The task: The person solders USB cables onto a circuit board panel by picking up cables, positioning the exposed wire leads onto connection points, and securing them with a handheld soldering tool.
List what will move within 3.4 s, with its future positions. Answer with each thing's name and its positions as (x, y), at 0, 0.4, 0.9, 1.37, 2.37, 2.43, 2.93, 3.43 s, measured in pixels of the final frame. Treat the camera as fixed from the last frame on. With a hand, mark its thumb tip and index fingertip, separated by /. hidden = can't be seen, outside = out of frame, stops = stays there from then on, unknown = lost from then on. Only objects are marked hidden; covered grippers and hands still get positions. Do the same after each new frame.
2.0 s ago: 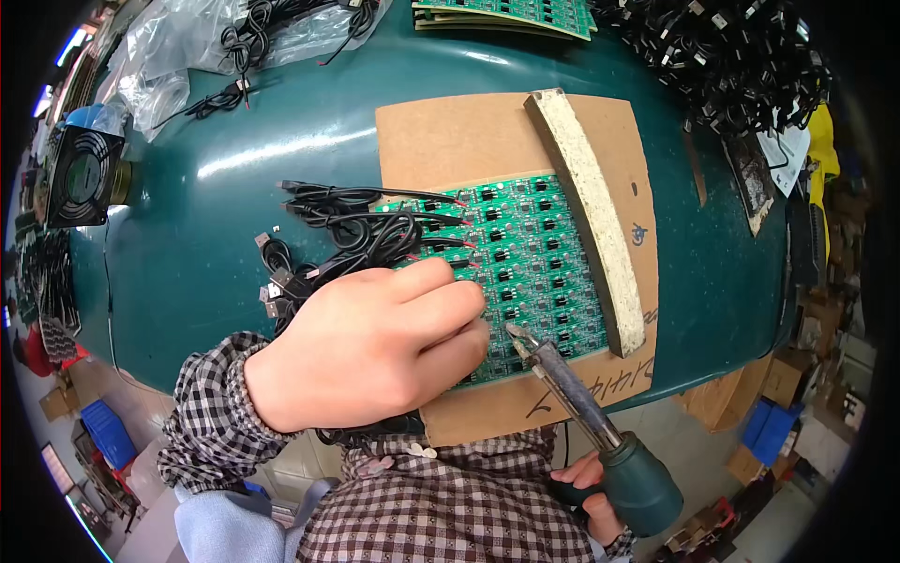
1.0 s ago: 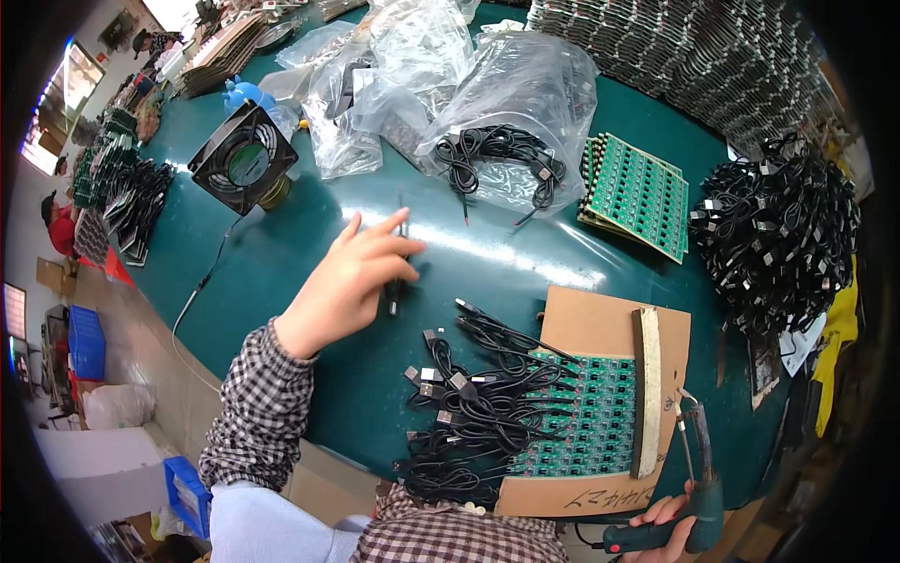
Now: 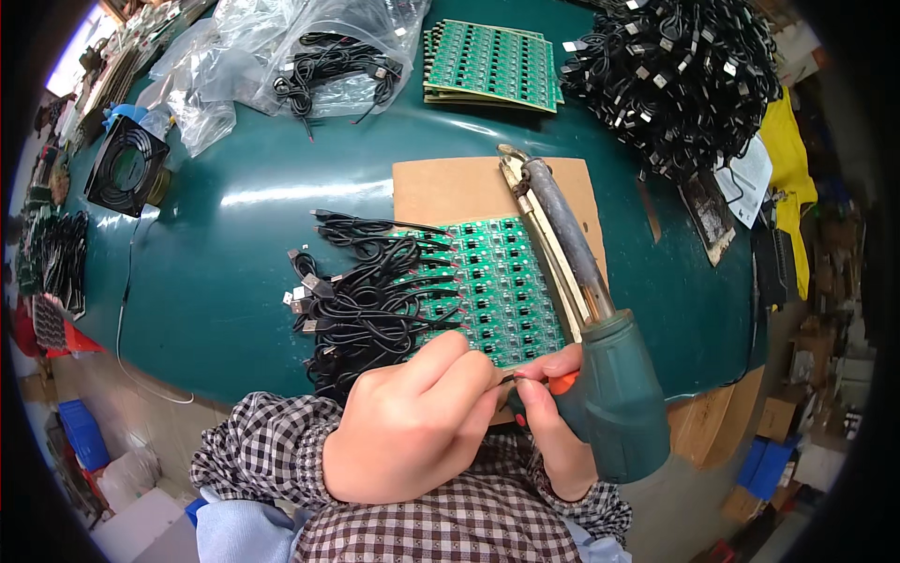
green soldering gun: (616, 380) (625, 349) (628, 365) (631, 391) (639, 454) (638, 454) (622, 464) (610, 469)
black coiled USB cable: (503, 381) (498, 405) (502, 417) (524, 411) (455, 319) (452, 317) (448, 323) hidden
left hand: (480, 389)/(486, 378) (512, 416)/(503, 405) (510, 416)/(514, 407) (505, 416)/(514, 400) (450, 324)/(449, 311) (450, 324)/(450, 311) (448, 331)/(447, 315) unknown
right hand: (509, 388)/(531, 365) (537, 397)/(560, 356) (543, 399)/(567, 364) (545, 412)/(573, 386) (614, 473)/(617, 412) (614, 476)/(617, 414) (593, 486)/(572, 465) (571, 486)/(561, 473)

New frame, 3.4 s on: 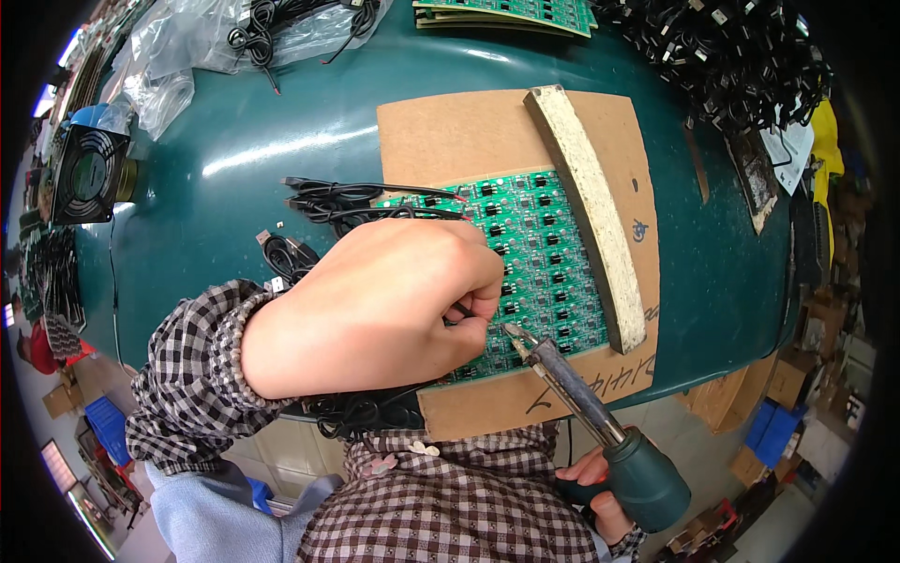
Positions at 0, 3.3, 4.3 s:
black coiled USB cable: hidden (459, 311) (463, 336)
right hand: (599, 496)/(588, 469) (595, 496)/(584, 476) (618, 490)/(595, 441)

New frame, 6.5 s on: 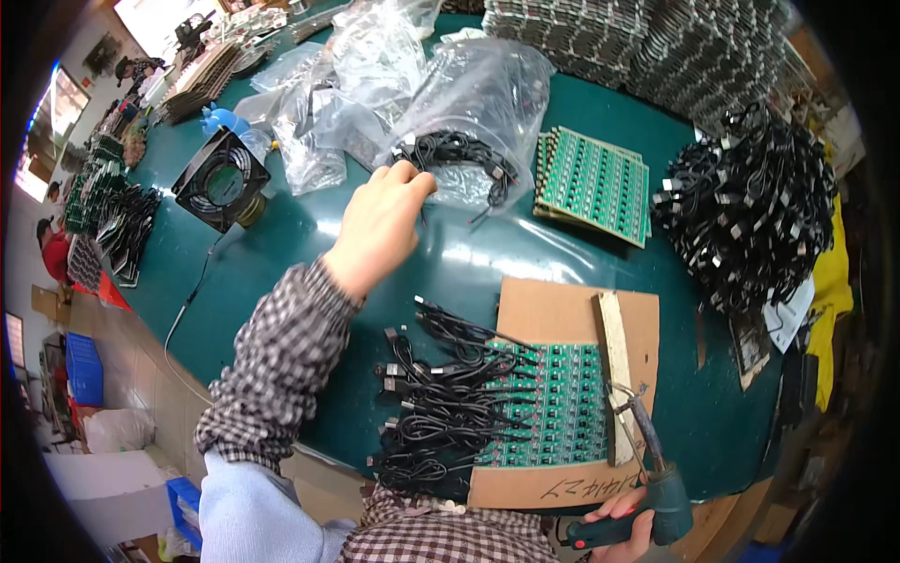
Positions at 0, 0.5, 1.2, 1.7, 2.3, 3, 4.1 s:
green soldering gun: (665, 501) (686, 486) (666, 468) (664, 473) (654, 461) (651, 480) (628, 554)
black coiled USB cable: (413, 166) (429, 244) (558, 490) (560, 495) (530, 501) (529, 505) hidden
left hand: (409, 217)/(426, 200) (417, 259)/(422, 250) (564, 502)/(563, 490) (564, 500)/(565, 496) (560, 511)/(556, 504) (552, 497)/(554, 492) (509, 442)/(515, 439)
right hand: (645, 511)/(618, 507) (670, 497)/(663, 458) (580, 485)/(614, 458) (584, 494)/(615, 471) (592, 485)/(606, 460) (586, 491)/(612, 477) outside/(594, 537)

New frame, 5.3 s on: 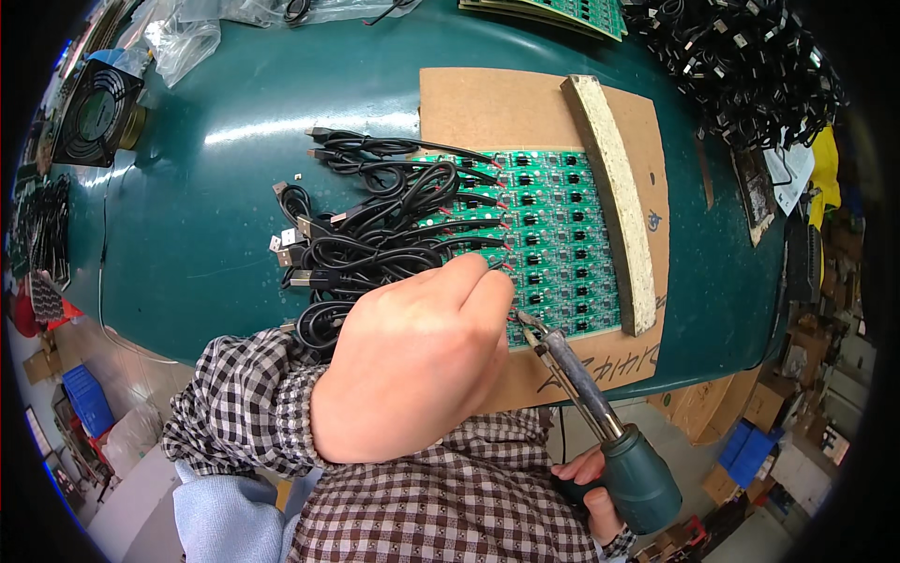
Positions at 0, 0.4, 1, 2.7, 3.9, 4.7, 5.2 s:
green soldering gun: (638, 473) (642, 473) (642, 479) (680, 449) (752, 385) (706, 374) (690, 402)
black coiled USB cable: hidden hidden hidden hidden (356, 76) (542, 431) (571, 408)
right hand: (595, 492)/(585, 469) (602, 493)/(588, 468) (608, 500)/(590, 459) (656, 467)/(651, 400) (744, 406)/(731, 318) (602, 361)/(627, 350) (589, 406)/(630, 381)

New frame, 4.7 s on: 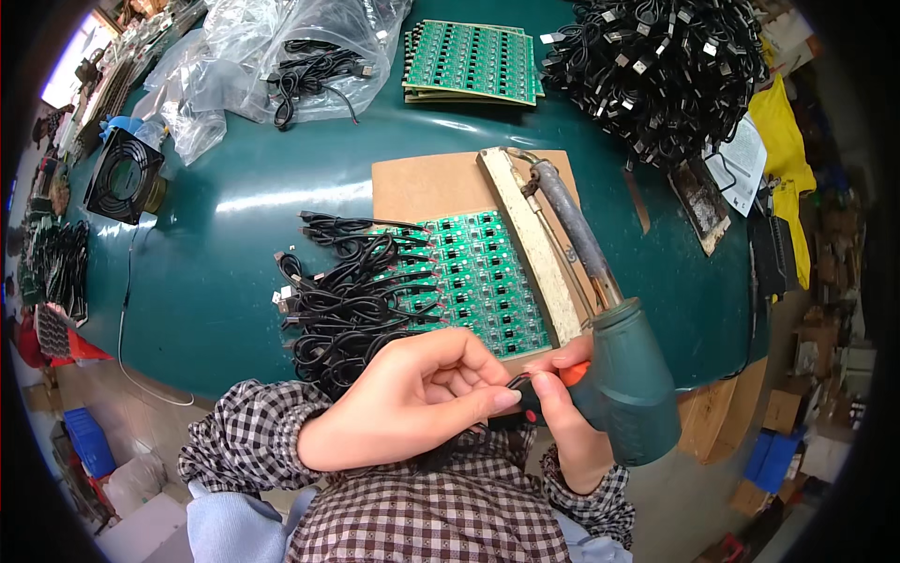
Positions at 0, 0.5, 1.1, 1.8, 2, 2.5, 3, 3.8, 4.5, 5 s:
green soldering gun: (629, 373) (619, 401) (640, 423) (602, 487) (598, 487) (596, 488) (600, 490) (604, 491) (598, 495) (592, 495)
black coiled USB cable: (471, 426) (502, 412) (422, 382) hidden hidden hidden hidden (435, 376) stops
left hand: (505, 400)/(500, 387) (488, 418)/(492, 414) (435, 372)/(436, 366) stops
right hand: (524, 372)/(544, 360) (523, 413)/(554, 387) (603, 446)/(610, 375) (557, 507)/(557, 481) (550, 507)/(561, 468) (546, 505)/(576, 447) (553, 509)/(553, 488) (561, 508)/(554, 484) (552, 511)/(551, 485) (546, 511)/(559, 468)

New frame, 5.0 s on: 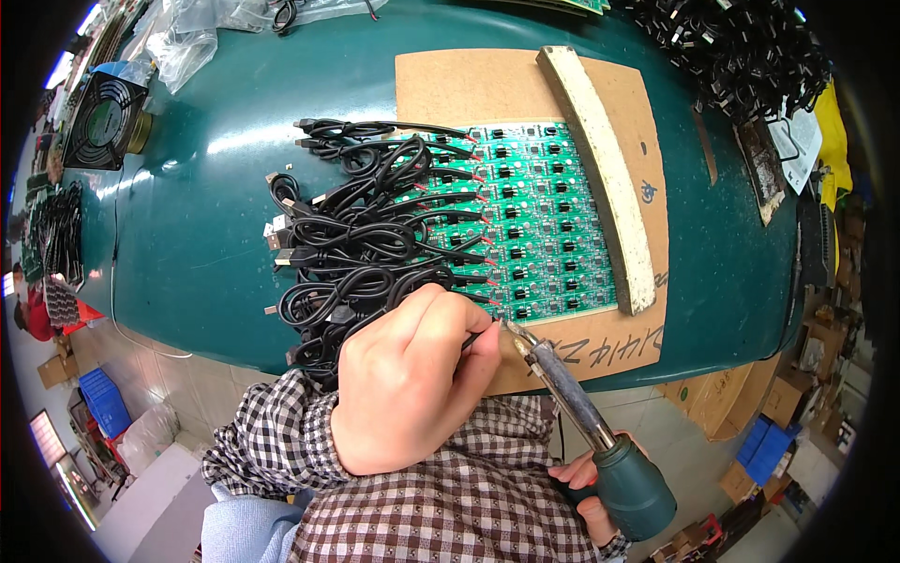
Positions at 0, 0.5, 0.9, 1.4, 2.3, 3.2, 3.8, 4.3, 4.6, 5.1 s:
green soldering gun: (631, 483) (632, 489) (632, 484) (736, 407) (757, 359) (780, 319) (739, 223) (737, 220) (731, 216) (718, 237)
black coiled USB cable: hidden hidden hidden hidden hidden outside (416, 388) (410, 365) (541, 322) (549, 331)
right hand: (583, 501)/(596, 445) (571, 510)/(604, 435) (582, 501)/(587, 453) (736, 421)/(716, 356) (759, 365)/(740, 316) (778, 336)/(749, 277) (617, 245)/(643, 201) (631, 242)/(661, 206) (624, 238)/(655, 208) (611, 270)/(642, 226)

